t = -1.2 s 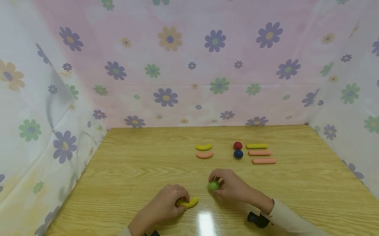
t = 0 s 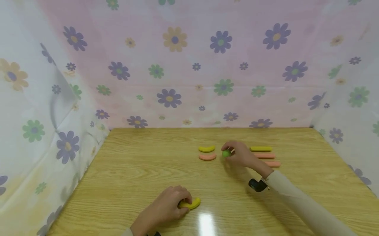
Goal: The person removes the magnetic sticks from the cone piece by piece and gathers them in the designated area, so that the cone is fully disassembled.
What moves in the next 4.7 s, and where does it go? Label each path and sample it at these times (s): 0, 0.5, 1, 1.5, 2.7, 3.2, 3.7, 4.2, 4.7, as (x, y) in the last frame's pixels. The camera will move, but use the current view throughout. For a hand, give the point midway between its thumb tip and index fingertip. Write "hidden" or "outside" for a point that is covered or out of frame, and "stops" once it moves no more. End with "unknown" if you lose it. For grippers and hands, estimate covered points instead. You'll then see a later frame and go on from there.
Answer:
yellow curved magnetic stick: (191, 206) (191, 205) (189, 206) (189, 206) (189, 206) (190, 206) (191, 208) (193, 207) (205, 180)
left hand: (193, 209) (193, 209) (192, 210) (192, 211) (181, 207) (184, 208) stops
right hand: (228, 155) (227, 148) (226, 149) (227, 149) (220, 175) (199, 207) (195, 210) (198, 208) (209, 183)

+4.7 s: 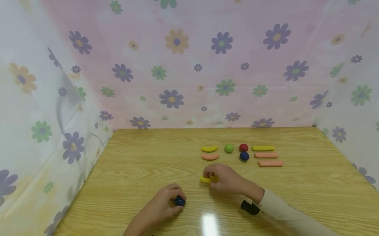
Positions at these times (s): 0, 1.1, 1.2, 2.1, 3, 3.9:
yellow curved magnetic stick: (208, 180) (207, 167) stops
dark blue ball: (180, 201) (182, 202) (182, 202) (188, 201) (216, 185) (229, 158)
left hand: (188, 207) (190, 207) (191, 207) (191, 205) (189, 203) (169, 181)
right hand: (211, 183) (211, 168) (210, 169) (198, 205) (219, 188) (231, 161)

